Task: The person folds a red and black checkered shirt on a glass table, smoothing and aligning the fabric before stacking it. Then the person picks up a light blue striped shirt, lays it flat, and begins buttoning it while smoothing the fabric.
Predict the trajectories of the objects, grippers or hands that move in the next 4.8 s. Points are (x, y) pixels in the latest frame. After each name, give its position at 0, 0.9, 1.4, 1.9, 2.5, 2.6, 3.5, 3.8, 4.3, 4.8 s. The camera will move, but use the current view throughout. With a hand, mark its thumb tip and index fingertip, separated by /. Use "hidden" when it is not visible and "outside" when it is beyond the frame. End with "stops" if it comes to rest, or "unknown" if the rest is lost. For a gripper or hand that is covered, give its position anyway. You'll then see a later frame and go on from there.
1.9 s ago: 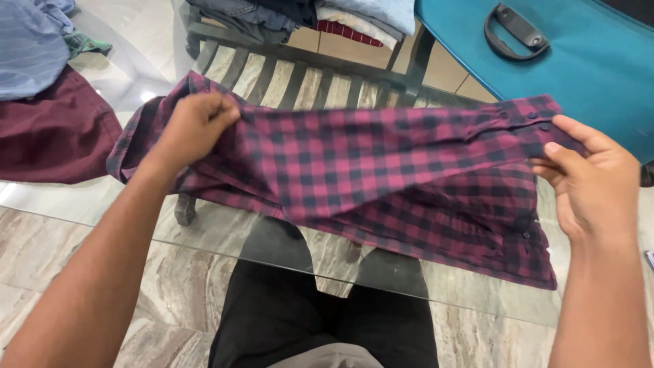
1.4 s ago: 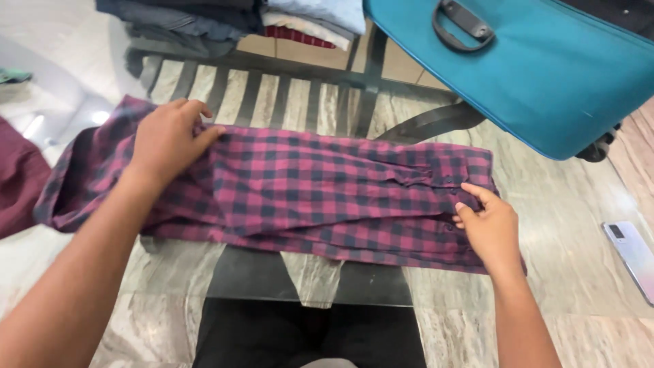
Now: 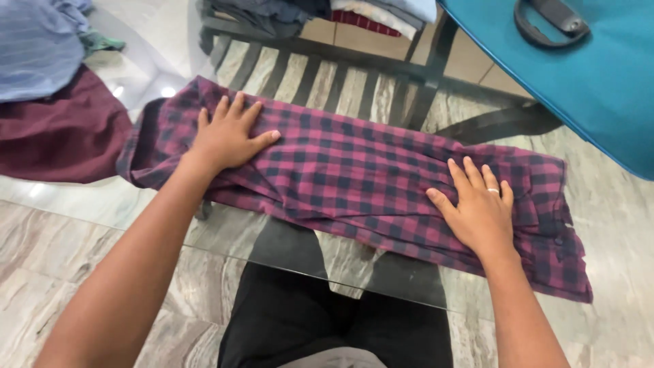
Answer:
red and black checkered shirt: (347, 184) (350, 186) (346, 187) (336, 197) (336, 192) (342, 191) (317, 181) (316, 185) (320, 184) (277, 177)
left hand: (277, 133)/(251, 95) (188, 171)/(180, 137) (162, 179)/(165, 165) (147, 213)/(154, 186) (185, 172)/(172, 135) (275, 189)/(255, 148) (410, 219)/(399, 155) (466, 244)/(451, 190) (469, 209)/(448, 156) (343, 132)/(381, 131)
right hand: (430, 195)/(453, 163) (433, 218)/(452, 190) (482, 226)/(506, 194) (498, 214)/(527, 191) (426, 200)/(447, 170) (427, 200)/(450, 170) (528, 191)/(573, 186) (527, 184)/(545, 208) (511, 154)/(510, 146) (385, 191)/(416, 159)

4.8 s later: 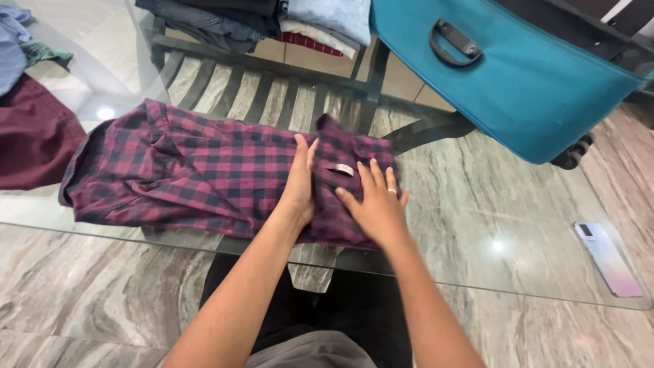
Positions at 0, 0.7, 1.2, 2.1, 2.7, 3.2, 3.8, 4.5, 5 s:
red and black checkered shirt: (235, 179) (244, 177) (259, 179) (213, 173) (218, 177) (260, 175) (264, 157) stops
left hand: (296, 135)/(331, 134) (348, 197)/(347, 167) (358, 215)/(339, 171) (262, 196)/(247, 145) (274, 205)/(267, 163) (231, 135)/(245, 124) (219, 178)/(230, 145) stops
right hand: (337, 187)/(363, 158) (346, 196)/(364, 162) (399, 189)/(421, 172) (257, 227)/(279, 177) (324, 192)/(337, 170) (254, 149)/(261, 113) (229, 228)/(225, 189) (278, 162)/(278, 127) (269, 176)/(269, 148)

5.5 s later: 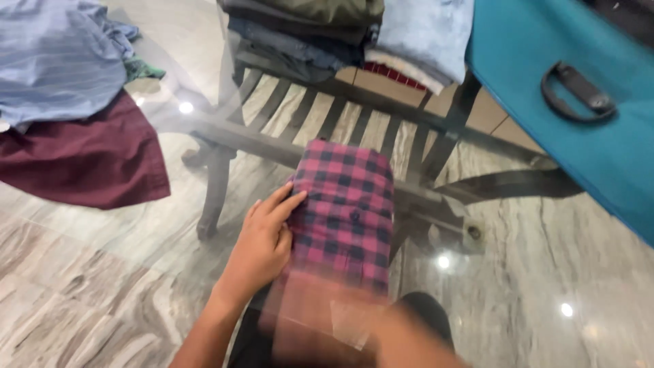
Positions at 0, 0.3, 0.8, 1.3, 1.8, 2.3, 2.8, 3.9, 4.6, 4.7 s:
red and black checkered shirt: (337, 220) (335, 233) (372, 249) (401, 261) (405, 276) (401, 270) (410, 287) outside outside outside
left hand: (282, 224)/(300, 190) (280, 232)/(296, 193) (355, 307)/(355, 273) (353, 217)/(344, 178) (349, 235)/(330, 202) (352, 210)/(342, 175) (358, 233)/(358, 220) outside (410, 28)/(402, 17) (410, 19)/(400, 15)
right hand: (298, 319)/(313, 236) (317, 256)/(357, 203) (373, 228)/(375, 190) (361, 237)/(371, 198) (367, 243)/(375, 204) (416, 223)/(437, 189) (414, 230)/(431, 192) outside (423, 26)/(425, 9) (423, 18)/(427, 7)

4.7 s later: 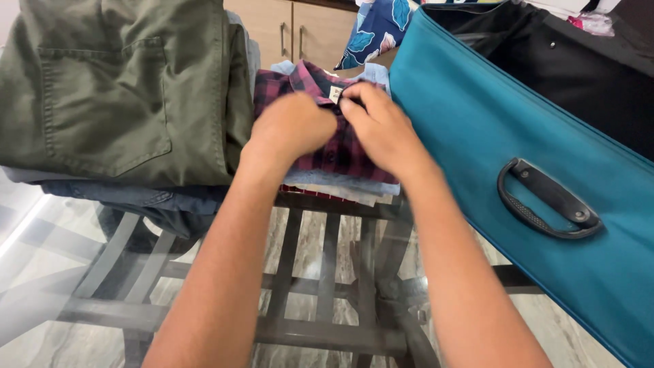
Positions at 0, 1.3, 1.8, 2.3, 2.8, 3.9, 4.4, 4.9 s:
red and black checkered shirt: (332, 123) (338, 129) (337, 129) (336, 124) (335, 127) (354, 126) stops
left hand: (325, 119)/(311, 108) (328, 109)/(317, 99) (316, 124)/(313, 104) (318, 124)/(313, 102) (323, 129)/(314, 104) outside outside outside
right hand: (344, 118)/(346, 95) (394, 111)/(378, 127) (391, 111)/(408, 95) (363, 115)/(370, 104) (345, 165)/(378, 134) outside outside outside

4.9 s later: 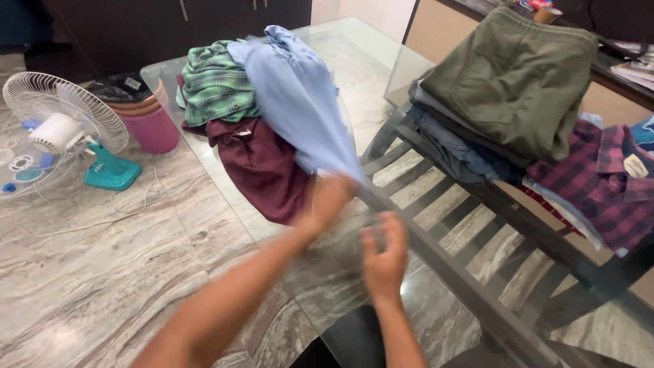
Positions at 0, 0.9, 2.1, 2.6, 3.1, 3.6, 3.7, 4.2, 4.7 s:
light blue striped shirt: (296, 102) (341, 145) (342, 168) (501, 325) outside outside outside outside outside
left hand: (353, 188)/(356, 186) (377, 251)/(387, 236) (343, 199)/(343, 189) outside (478, 355)/(492, 300) outside outside (529, 307)/(540, 289) (477, 231)/(478, 236)
right hand: (368, 231)/(383, 215) (386, 276)/(399, 248) (396, 285)/(405, 300) outside outside/(553, 366) outside outside outside (554, 359)/(557, 355)

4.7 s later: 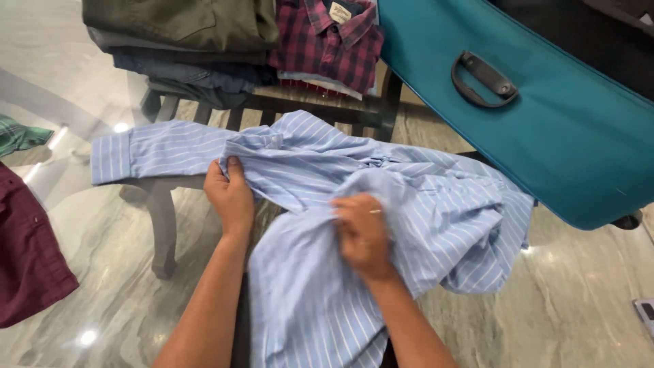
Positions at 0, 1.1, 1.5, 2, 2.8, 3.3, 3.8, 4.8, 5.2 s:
light blue striped shirt: (347, 210) (375, 259) (367, 272) outside (282, 273) (278, 258) (285, 268) outside (299, 311)
left hand: (233, 156)/(241, 158) (339, 275)/(336, 249) (299, 309)/(303, 295) outside (71, 148)/(97, 146) (228, 277)/(223, 238) (248, 279)/(232, 256) (149, 260)/outside (177, 262)/(102, 238)
right hand: (337, 217)/(337, 213) (387, 292)/(398, 249) (432, 300)/(432, 282) outside (355, 304)/(350, 242) (397, 290)/(396, 276) (368, 315)/(376, 286) outside/(465, 342) (535, 281)/(561, 260)

